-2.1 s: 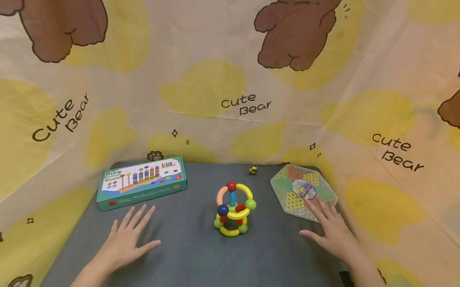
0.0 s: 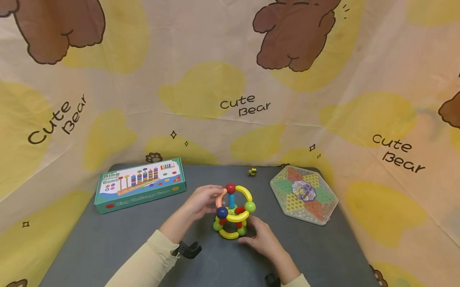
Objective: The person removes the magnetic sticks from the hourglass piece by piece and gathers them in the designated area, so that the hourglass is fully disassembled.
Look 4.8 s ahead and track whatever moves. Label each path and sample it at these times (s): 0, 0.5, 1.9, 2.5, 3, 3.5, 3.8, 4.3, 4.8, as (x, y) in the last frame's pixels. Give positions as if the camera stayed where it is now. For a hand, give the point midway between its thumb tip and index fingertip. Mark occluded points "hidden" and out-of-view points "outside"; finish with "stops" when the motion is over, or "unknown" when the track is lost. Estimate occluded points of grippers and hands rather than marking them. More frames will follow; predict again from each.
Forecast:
pink curved magnetic stick: (219, 198) (220, 198) (222, 194) (220, 193) (219, 197) (206, 206) (195, 207) (183, 216) (163, 230)
left hand: (221, 190) (224, 194) (223, 198) (221, 197) (223, 191) (210, 196) (198, 204) (186, 218) (165, 233)
right hand: (237, 228) (238, 227) (242, 205) stops

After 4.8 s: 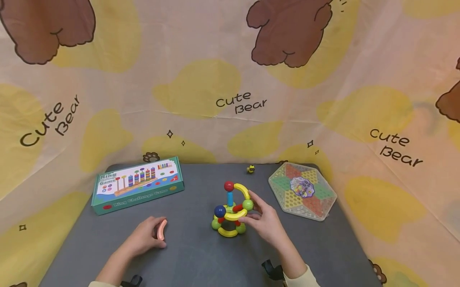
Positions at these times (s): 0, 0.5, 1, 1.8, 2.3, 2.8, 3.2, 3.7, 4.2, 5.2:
dark blue magnetic ball: (220, 211) (220, 211) (220, 211) (220, 211) (220, 213) (220, 212) (218, 210) (216, 211) (214, 212) (198, 195)
left hand: (164, 233) (161, 236) (163, 232) (201, 209) (221, 214) (223, 216) (223, 213) (222, 214) (221, 216) (199, 195)

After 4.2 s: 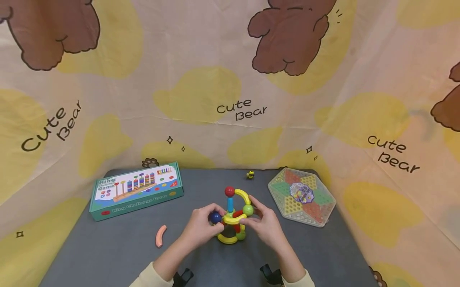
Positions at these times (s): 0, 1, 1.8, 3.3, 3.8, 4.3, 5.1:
magnetic stick-and-ball hourglass structure: (230, 224) (229, 224) (229, 224) (234, 226) (237, 226) stops
dark blue magnetic ball: (215, 217) (198, 200) (199, 200) stops
yellow curved magnetic stick: (244, 195) (244, 195) (244, 195) (251, 204) (257, 211) (261, 212) (261, 211)
left hand: (222, 221) (199, 200) (200, 200) (220, 225) (224, 221) (223, 220) (242, 227)
right hand: (241, 207) (243, 203) (245, 197) (248, 197) (251, 202) stops

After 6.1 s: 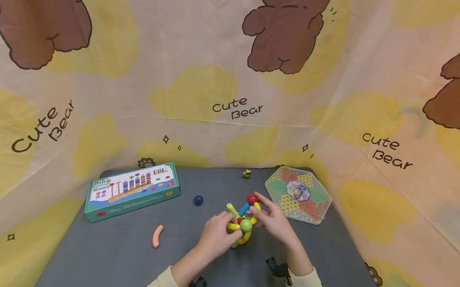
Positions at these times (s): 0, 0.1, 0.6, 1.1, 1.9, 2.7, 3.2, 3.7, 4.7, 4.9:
yellow curved magnetic stick: (233, 226) (233, 227) (226, 231) (212, 228) (174, 228) (162, 235) (163, 232) (168, 235) stops
left hand: (237, 230) (236, 230) (232, 234) (219, 229) (178, 230) (166, 236) (158, 233) (163, 226) (244, 228) (243, 228)

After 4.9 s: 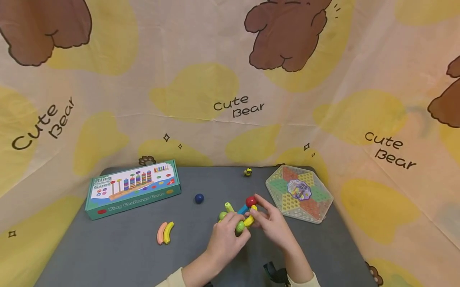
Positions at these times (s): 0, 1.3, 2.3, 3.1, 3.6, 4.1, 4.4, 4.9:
light green magnetic ball: (240, 227) (206, 192) (208, 196) stops
left hand: (244, 227) (206, 192) (208, 197) (205, 189) (216, 226) (220, 225) (220, 220) (237, 216)

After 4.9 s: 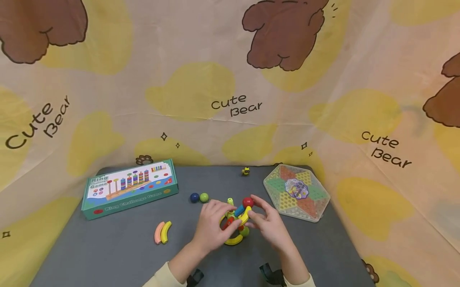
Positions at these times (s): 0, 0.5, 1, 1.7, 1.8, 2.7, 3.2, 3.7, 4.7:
yellow curved magnetic stick: (245, 216) (244, 218) (244, 219) (222, 205) (218, 206) (208, 229) (192, 232) (190, 234) (172, 231)
left hand: (235, 215) (241, 224) (240, 226) (217, 211) (213, 211) (208, 222) (192, 229) (195, 236) (175, 233)
right hand: (246, 204) (246, 200) (245, 201) (246, 200) (245, 201) (249, 199) (250, 199) (254, 201) (241, 222)

